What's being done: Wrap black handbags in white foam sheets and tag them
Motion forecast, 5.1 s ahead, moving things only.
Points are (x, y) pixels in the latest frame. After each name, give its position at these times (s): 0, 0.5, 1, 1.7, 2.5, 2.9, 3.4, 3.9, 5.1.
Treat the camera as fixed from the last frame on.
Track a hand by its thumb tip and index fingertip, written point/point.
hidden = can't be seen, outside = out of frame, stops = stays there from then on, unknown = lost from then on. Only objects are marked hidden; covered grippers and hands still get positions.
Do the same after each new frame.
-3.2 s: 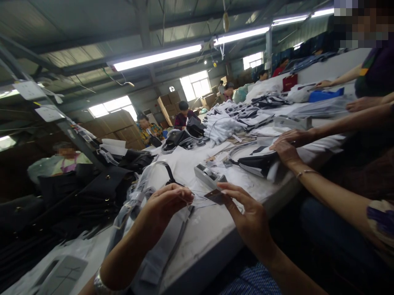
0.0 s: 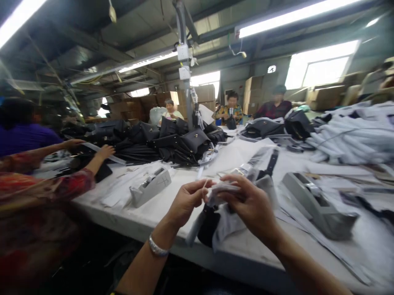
paper hang tag with string: (223, 193) (211, 198) (202, 202) (178, 229) (178, 235) (176, 233) (170, 242) (170, 242) (166, 244)
foam-wrapped black handbag: (231, 215) (231, 215) (231, 215) (235, 213) (241, 223) (232, 216) (227, 221) stops

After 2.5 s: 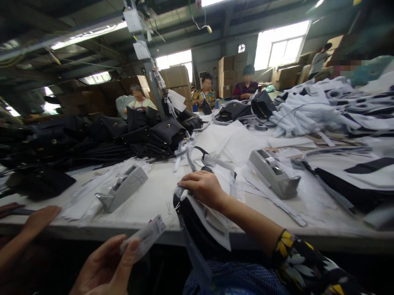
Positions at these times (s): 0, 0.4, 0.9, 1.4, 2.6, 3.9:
paper hang tag with string: (145, 238) (143, 236) (138, 247) (136, 247) (137, 248) (140, 268)
foam-wrapped black handbag: (206, 209) (195, 207) (195, 210) (194, 210) (193, 209) (196, 191)
left hand: (131, 242)/(118, 239) (136, 233)/(125, 229) (128, 245)/(119, 240) (129, 244)/(123, 239) (126, 254)/(119, 252) (125, 272)/(122, 267)
right hand: (186, 186)/(178, 188) (171, 214)/(164, 211) (163, 230)/(160, 229) (157, 235)/(154, 235) (162, 227)/(161, 231) (170, 216)/(165, 213)

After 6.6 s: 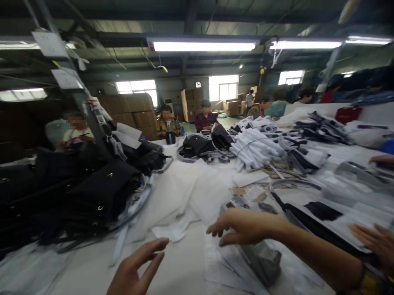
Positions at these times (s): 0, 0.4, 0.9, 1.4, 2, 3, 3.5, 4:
black handbag with plastic-covered handles: (105, 193) (105, 193) (105, 193) (101, 182) (93, 200) (88, 216) (82, 234) (170, 111)
long white foam tube: hidden hidden hidden hidden (176, 153) (135, 285) stops
left hand: (160, 254)/(165, 241) (131, 214)/(134, 207) (127, 219)/(123, 201) (105, 195)/(101, 196) (32, 138)/(40, 142) unknown
right hand: (220, 242)/(207, 230) (186, 186)/(186, 186) (177, 219)/(174, 222) (174, 218)/(171, 222) (173, 231)/(165, 217) (174, 266)/(152, 241) (120, 246)/(101, 249) (155, 154)/(155, 155)

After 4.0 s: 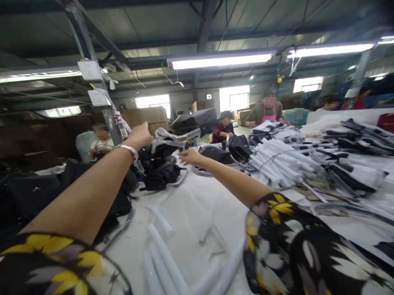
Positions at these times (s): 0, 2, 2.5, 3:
black handbag with gold clasp: hidden (243, 180) outside hidden
long white foam tube: (203, 281) (203, 281) (203, 281) outside
bunch of white foam tubes: (163, 266) outside outside outside
left hand: (158, 136)/(152, 129) outside/(218, 269) outside outside/(139, 283)
right hand: (176, 170)/(175, 171) (228, 100)/(228, 106) unknown

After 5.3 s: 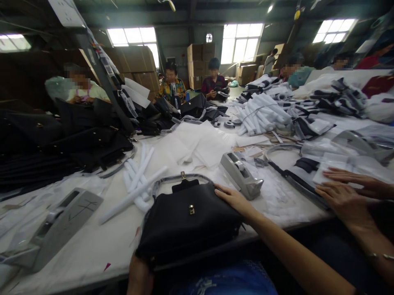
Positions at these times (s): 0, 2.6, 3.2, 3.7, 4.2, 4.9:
black handbag with gold clasp: (190, 221) hidden (188, 210) (187, 213) (188, 205) (188, 205)
white foam sheet: hidden hidden (190, 206) (183, 214) (185, 207) (187, 206)
right hand: (216, 190)/(214, 185) (174, 153)/(172, 152) (201, 230)/(185, 219) (200, 236)/(186, 226) (195, 234)/(188, 224) (202, 215)/(193, 214)

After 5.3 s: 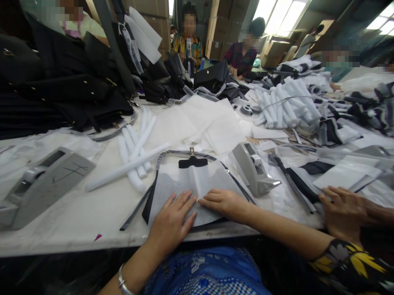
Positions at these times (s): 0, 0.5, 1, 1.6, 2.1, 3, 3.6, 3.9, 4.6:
black handbag with gold clasp: (194, 193) (194, 193) (194, 193) (194, 193) (194, 193) (194, 175) (193, 182) (195, 189) (194, 196)
white foam sheet: (192, 193) (193, 195) (193, 196) (194, 197) (193, 199) (195, 181) (194, 189) (196, 196) (194, 198)
left hand: (193, 213)/(197, 197) (195, 214)/(196, 197) (195, 216)/(195, 197) (196, 219)/(197, 199) (188, 221)/(191, 203) (186, 181)/(183, 176) (187, 178)/(191, 176) (196, 207)/(198, 187) (199, 213)/(197, 186)
right hand: (207, 209)/(197, 204) (209, 209)/(197, 203) (211, 210)/(198, 202) (210, 213)/(198, 204) (212, 211)/(198, 199) (211, 174)/(206, 174) (206, 177)/(195, 169) (205, 177)/(195, 169) (197, 201)/(196, 203)

